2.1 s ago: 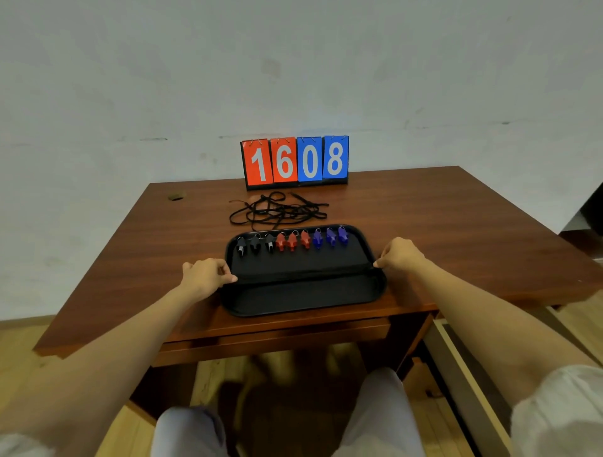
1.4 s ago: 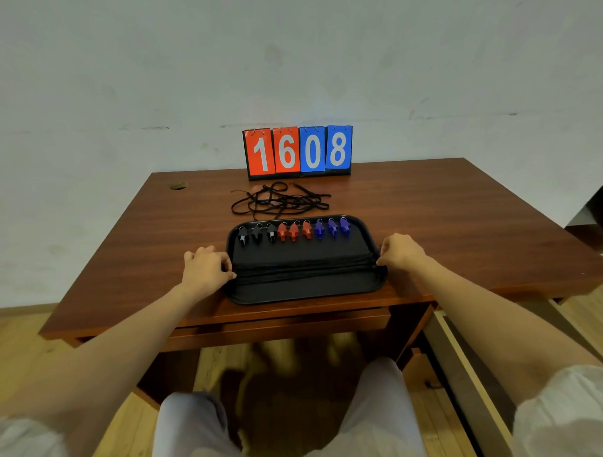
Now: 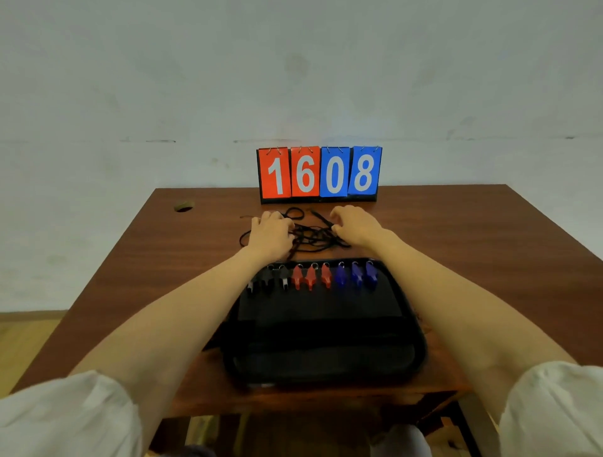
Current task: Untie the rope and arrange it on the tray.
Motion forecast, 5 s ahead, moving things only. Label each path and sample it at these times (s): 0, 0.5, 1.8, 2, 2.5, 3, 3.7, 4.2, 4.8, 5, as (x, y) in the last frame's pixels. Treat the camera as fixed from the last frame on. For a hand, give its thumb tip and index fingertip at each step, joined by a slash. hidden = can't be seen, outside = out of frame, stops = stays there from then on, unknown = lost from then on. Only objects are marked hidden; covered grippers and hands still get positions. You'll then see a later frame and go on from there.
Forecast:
black lanyard rope: (309, 236) (300, 238) (312, 208) (313, 206) (310, 153) (317, 153) (313, 266) (324, 326) stops
left hand: (292, 231)/(292, 223) (294, 224)/(290, 222) (297, 169)/(296, 173) (302, 175)/(296, 164) (295, 170)/(297, 177) (246, 172)/(250, 178) (226, 264)/(224, 268) (237, 319)/(232, 326) (239, 328)/(231, 335) (241, 331)/(235, 335)
right hand: (332, 225)/(331, 214) (301, 224)/(300, 221) (303, 184)/(305, 174) (305, 174)/(311, 183) (361, 103)/(354, 104) (396, 125)/(389, 130) (398, 260)/(397, 268) (416, 317)/(432, 324) (412, 331)/(432, 333) (413, 332)/(429, 331)

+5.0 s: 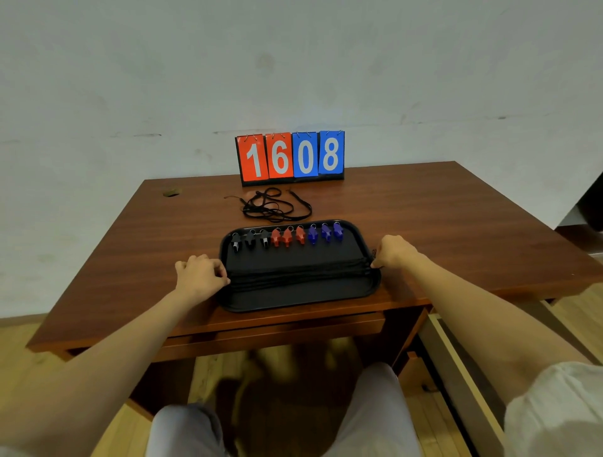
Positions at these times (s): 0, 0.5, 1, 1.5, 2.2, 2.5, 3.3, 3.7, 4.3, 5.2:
black lanyard rope: (297, 212) (297, 212) (297, 212) (297, 212) (291, 215) (287, 180) (266, 95) (283, 90) (275, 105) (271, 115)
black lanyard rope: hidden hidden hidden hidden (232, 196) (233, 192) (234, 187) (226, 185) (260, 171) (252, 154)
left hand: (229, 276)/(224, 279) (253, 277)/(239, 276) (277, 214)/(273, 207) (275, 198)/(271, 196) (263, 205)/(259, 204) (293, 173)/(287, 168) (248, 127)/(252, 133) (236, 131)/(238, 140) (263, 108)/(264, 118) (256, 99)/(261, 101)
right hand: (371, 267)/(383, 265) (351, 258)/(356, 255) (297, 211)/(297, 201) (297, 190)/(300, 187) (299, 187)/(299, 185) (284, 155)/(288, 163) (313, 47)/(306, 51) (351, 48)/(339, 50) (273, 114)/(274, 120) (266, 102)/(270, 106)

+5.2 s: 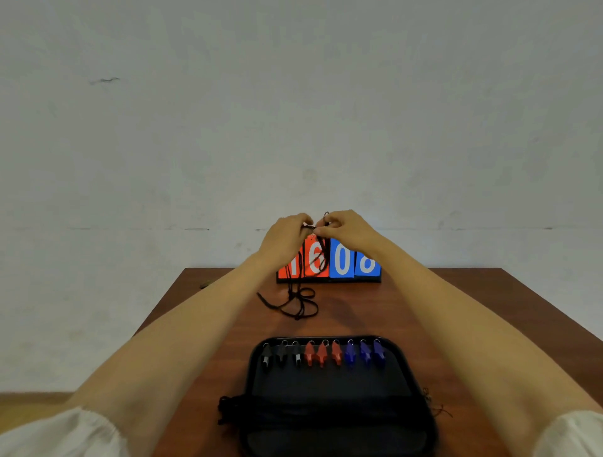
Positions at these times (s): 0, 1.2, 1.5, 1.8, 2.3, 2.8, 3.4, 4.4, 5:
black lanyard rope: (320, 245) (353, 239) (359, 250) (357, 259) (333, 275) (325, 318) (328, 347) (328, 404) (331, 408)
black lanyard rope: (296, 273) (264, 247) (258, 293) (264, 291) (289, 308) stops
left hand: (305, 224)/(309, 224) (256, 249)/(258, 257) (258, 265)/(260, 271) (280, 248)/(280, 254) (324, 260)/(325, 258) (266, 287)/(260, 296) (243, 349)/(234, 353) (233, 391)/(235, 394) (239, 398)/(235, 397)
right hand: (315, 229)/(317, 230) (370, 222)/(366, 231) (376, 232)/(374, 241) (366, 242)/(361, 248) (329, 255)/(328, 258) (375, 268)/(374, 276) (412, 328)/(412, 338) (419, 401)/(430, 402) (422, 398)/(427, 391)

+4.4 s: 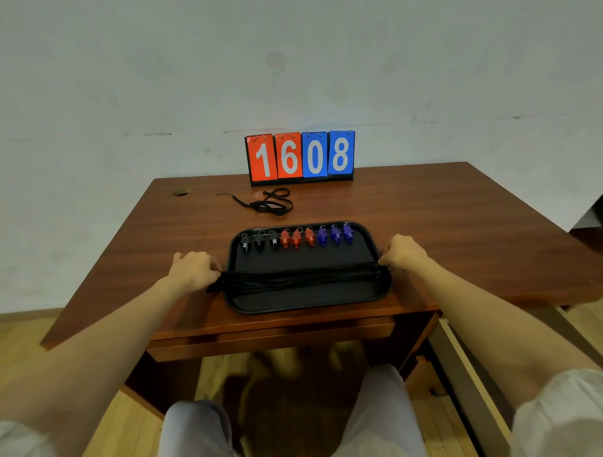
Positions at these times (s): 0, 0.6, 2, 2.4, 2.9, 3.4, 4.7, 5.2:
black lanyard rope: (264, 202) (264, 202) (266, 201) (271, 203) (267, 164) (263, 159) (290, 177) (300, 238)
left hand: (216, 269)/(219, 272) (222, 272)/(219, 274) (256, 207)/(254, 205) (244, 210)/(243, 214) (263, 142)/(263, 142) (262, 120)/(271, 121) (227, 187)/(221, 192) (233, 242)/(227, 247)
right hand: (379, 262)/(388, 263) (381, 258)/(385, 254) (283, 200)/(281, 200) (304, 200)/(304, 201) (269, 154)/(266, 143) (270, 143)/(266, 140) (354, 161)/(353, 165) (363, 227)/(375, 231)

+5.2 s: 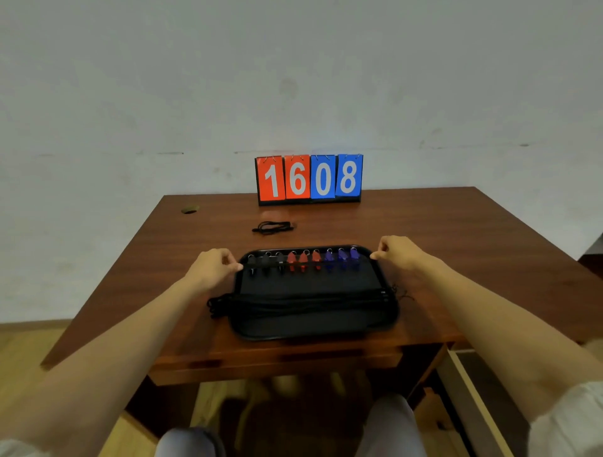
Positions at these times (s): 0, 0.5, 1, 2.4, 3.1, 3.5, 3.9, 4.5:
black lanyard rope: (307, 263) (313, 295) (316, 303) hidden hidden hidden hidden hidden
black lanyard rope: (273, 227) (273, 227) (273, 227) (279, 225) (270, 241) (276, 204) (278, 166) (300, 164)
left hand: (241, 265)/(234, 270) (242, 295)/(232, 299) (248, 304)/(236, 307) (269, 223)/(269, 216) (259, 234)/(254, 230) (286, 199)/(284, 203) (263, 173)/(267, 178) (231, 176)/(230, 184)
right hand: (372, 254)/(384, 258) (386, 287)/(395, 295) (388, 294)/(399, 294) (295, 224)/(293, 217) (295, 228)/(297, 228) (285, 191)/(286, 192) (324, 135)/(325, 140) (371, 149)/(373, 155)

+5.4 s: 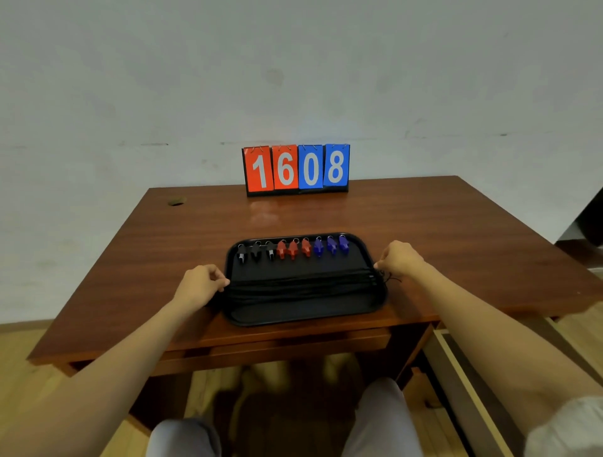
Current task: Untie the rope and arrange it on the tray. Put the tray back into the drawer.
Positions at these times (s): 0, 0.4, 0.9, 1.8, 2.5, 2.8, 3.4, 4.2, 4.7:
black plastic tray: (303, 279) (303, 279) (303, 279) (304, 275) (292, 259) (295, 259) (317, 272) (397, 315) (532, 405)
left hand: (226, 279)/(222, 285) (234, 288)/(230, 292) (239, 288)/(235, 287) (300, 318)/(305, 314) (250, 266)/(248, 267) (256, 264)/(246, 264) (271, 257)/(267, 238) (342, 286)/(344, 285) (461, 351)/(463, 344)
right hand: (374, 266)/(384, 271) (377, 276)/(388, 277) (379, 281)/(390, 280) (366, 259)/(366, 249) (365, 248)/(365, 242) (365, 246)/(368, 256) (372, 260)/(368, 265) (468, 308)/(460, 305) outside

